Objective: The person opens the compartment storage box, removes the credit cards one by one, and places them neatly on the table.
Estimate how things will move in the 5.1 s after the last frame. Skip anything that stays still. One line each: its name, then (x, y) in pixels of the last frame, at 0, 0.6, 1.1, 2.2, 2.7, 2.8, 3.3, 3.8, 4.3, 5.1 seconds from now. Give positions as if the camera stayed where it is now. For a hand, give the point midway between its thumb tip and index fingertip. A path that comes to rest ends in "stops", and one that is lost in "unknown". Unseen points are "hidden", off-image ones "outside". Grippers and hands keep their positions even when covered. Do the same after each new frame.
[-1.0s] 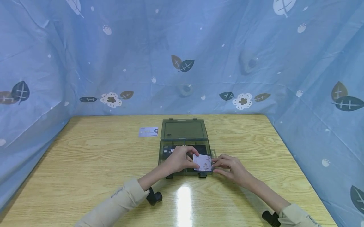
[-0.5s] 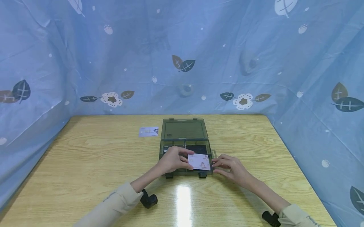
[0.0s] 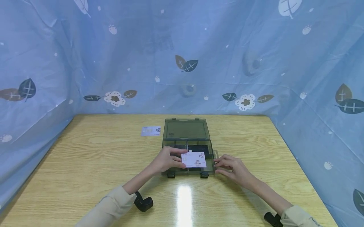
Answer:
pale pink patterned card: (194, 160) (177, 159) (161, 158) (144, 152) (143, 151) (142, 151) (144, 148) (147, 146) stops
left hand: (188, 160) (171, 160) (154, 158) (137, 152) (136, 151) (136, 151) (138, 148) (140, 145) (142, 144) (143, 144)

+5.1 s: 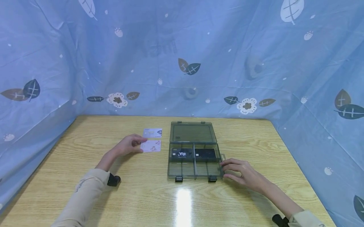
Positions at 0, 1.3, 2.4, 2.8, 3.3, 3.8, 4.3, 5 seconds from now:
left hand: (145, 146) (143, 145) (143, 140) (155, 148) (168, 158) (171, 154) (174, 153) (176, 156)

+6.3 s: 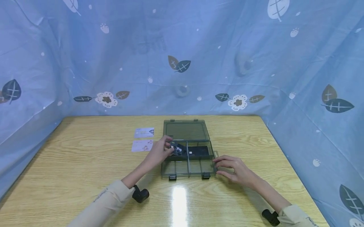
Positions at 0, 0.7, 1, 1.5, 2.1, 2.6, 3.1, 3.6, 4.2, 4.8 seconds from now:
black VIP card: (178, 149) (176, 150) (174, 149) (173, 148) (172, 151) (171, 154) (168, 156) (161, 159) (150, 159) (140, 160)
left hand: (174, 146) (171, 148) (169, 147) (167, 148) (165, 150) (164, 154) (160, 155) (154, 158) (143, 159) (130, 159)

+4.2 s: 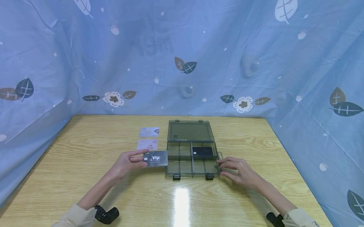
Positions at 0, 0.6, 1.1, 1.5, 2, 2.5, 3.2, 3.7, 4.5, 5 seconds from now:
black VIP card: (155, 158) (145, 159) (138, 161) (134, 161) (135, 160) (139, 159) (143, 158) (143, 159) stops
left hand: (148, 158) (136, 157) (129, 160) (126, 161) (129, 160) (132, 159) (137, 157) (137, 160) stops

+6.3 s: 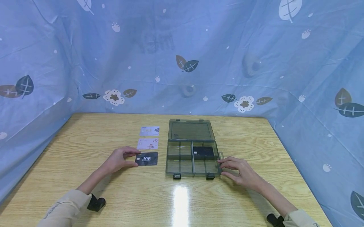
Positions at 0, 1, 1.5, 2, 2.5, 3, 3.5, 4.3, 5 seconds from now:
left hand: (139, 160) (144, 151) (159, 151) (173, 152) (187, 152) (194, 149) (199, 152) unknown

